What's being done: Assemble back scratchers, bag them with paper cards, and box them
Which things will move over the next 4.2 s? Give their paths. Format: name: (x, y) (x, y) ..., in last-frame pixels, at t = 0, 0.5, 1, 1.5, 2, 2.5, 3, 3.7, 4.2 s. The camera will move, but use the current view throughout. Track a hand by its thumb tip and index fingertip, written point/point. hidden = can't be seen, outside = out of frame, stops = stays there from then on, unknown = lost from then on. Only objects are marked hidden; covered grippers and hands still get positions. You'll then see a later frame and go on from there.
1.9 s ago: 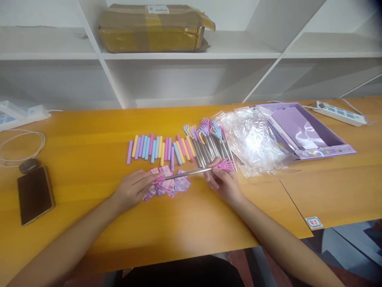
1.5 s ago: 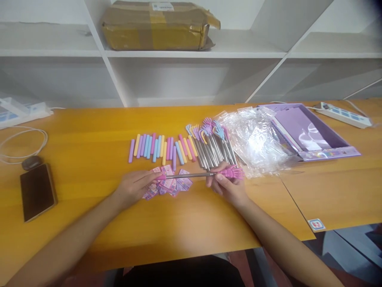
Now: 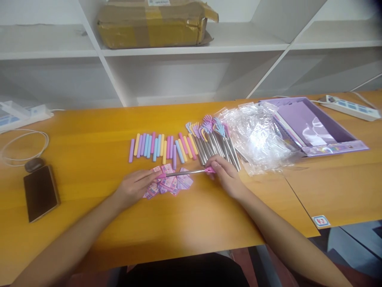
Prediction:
telescopic metal back scratcher with pink claw: (194, 171) (186, 183) (182, 188) (182, 189) (179, 187) (176, 184) (177, 145) (186, 152) (184, 147)
pink handle sleeve: (153, 177) (160, 185) (163, 190) (165, 191) (162, 189) (159, 186) (146, 150) (139, 154) (135, 157)
left hand: (151, 180)/(162, 173) (155, 187)/(168, 181) (159, 193)/(173, 187) (162, 193)/(175, 187) (160, 190)/(168, 184) (160, 189)/(168, 181) (158, 160)/(158, 146) (168, 160)/(183, 148) (179, 153)/(186, 150)
right hand: (211, 161)/(208, 169) (205, 172)/(203, 183) (200, 178)/(200, 191) (199, 177)/(197, 190) (195, 181)/(193, 183) (193, 187)/(190, 179) (212, 143)/(204, 146) (203, 151)/(200, 157) (195, 142)/(191, 149)

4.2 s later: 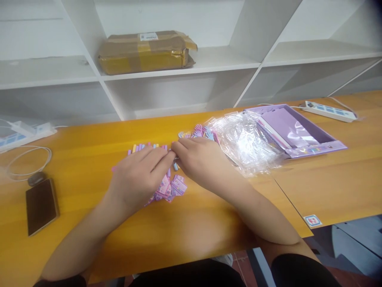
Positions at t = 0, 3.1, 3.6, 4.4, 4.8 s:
telescopic metal back scratcher with pink claw: (172, 155) (183, 92) (182, 95) (163, 123) (162, 142)
pink handle sleeve: (128, 166) hidden outside (96, 138) (126, 150)
right hand: (182, 151)/(180, 157) (301, 81)/(288, 74) (291, 86)/(281, 82) (204, 111)/(191, 113) (180, 133)/(167, 138)

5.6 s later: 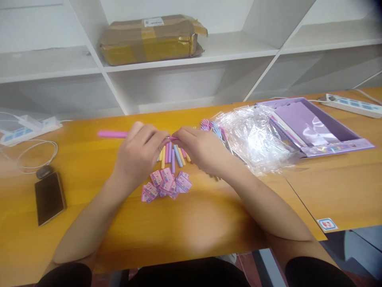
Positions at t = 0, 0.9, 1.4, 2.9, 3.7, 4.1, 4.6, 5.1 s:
telescopic metal back scratcher with pink claw: (166, 137) (162, 100) (178, 104) (178, 89) (180, 90) (161, 130) stops
pink handle sleeve: (116, 134) outside (33, 110) hidden hidden (132, 135) (139, 131) (138, 131)
left hand: (169, 141)/(170, 140) (80, 108)/(82, 103) (90, 110)/(87, 112) unknown
right hand: (174, 142)/(176, 145) (263, 92)/(251, 96) unknown

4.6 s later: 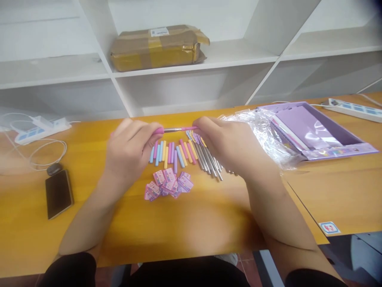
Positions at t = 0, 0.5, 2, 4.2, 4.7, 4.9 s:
telescopic metal back scratcher with pink claw: (168, 130) (167, 129) (185, 94) hidden hidden hidden
pink handle sleeve: (146, 132) (146, 132) (44, 110) hidden hidden hidden
left hand: (162, 136)/(164, 134) (159, 135)/(162, 132) (55, 119)/(58, 107) unknown

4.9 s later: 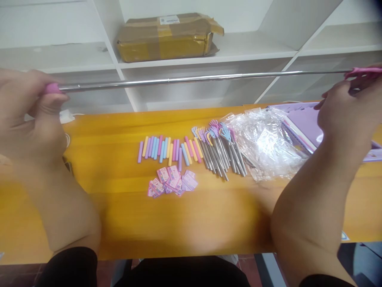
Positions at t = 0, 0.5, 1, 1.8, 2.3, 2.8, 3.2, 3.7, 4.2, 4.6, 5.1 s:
telescopic metal back scratcher with pink claw: hidden (184, 108) (170, 123) (166, 137) (169, 136) (170, 138) (173, 139) (174, 142) (181, 137) (188, 143) (184, 136)
pink handle sleeve: hidden (138, 119) (142, 128) (158, 146) (160, 144) (161, 145) (164, 146) (165, 148) hidden hidden hidden
clear plastic bag: hidden hidden hidden hidden hidden hidden hidden (271, 135) (314, 69) (221, 88) (208, 99)

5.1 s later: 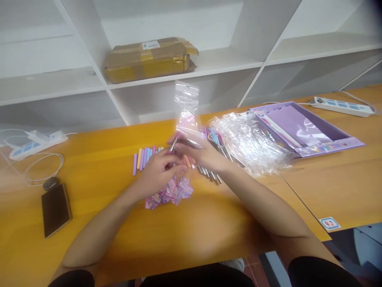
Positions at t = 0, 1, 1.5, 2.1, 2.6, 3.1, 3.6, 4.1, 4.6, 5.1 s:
telescopic metal back scratcher with pink claw: (173, 147) (177, 161) (183, 152) (184, 152) (183, 151) (175, 147) (157, 140) (155, 139) (149, 139) (140, 145)
pink handle sleeve: hidden hidden hidden hidden hidden hidden (176, 144) (173, 145) (170, 143) (163, 149)
clear plastic bag: (187, 114) (114, 134) (131, 134) (137, 137) (142, 138) (136, 135) (121, 127) (115, 126) (120, 130) (99, 132)
left hand: (186, 165)/(183, 172) (129, 129)/(131, 132) (148, 133)/(144, 134) (154, 137)/(152, 138) (161, 144)/(160, 140) (161, 142)/(158, 140) (154, 137)/(150, 139) (160, 138)/(158, 139) (167, 147)/(163, 139) (170, 149)/(169, 144)
right hand: (174, 145)/(172, 145) (171, 161)/(172, 175) (177, 150)/(181, 169) (177, 150)/(181, 168) (176, 149)/(174, 153) (174, 147)/(174, 139) (181, 140)/(188, 155) (180, 142)/(181, 146) (180, 142)/(178, 138) (175, 149)/(175, 132)

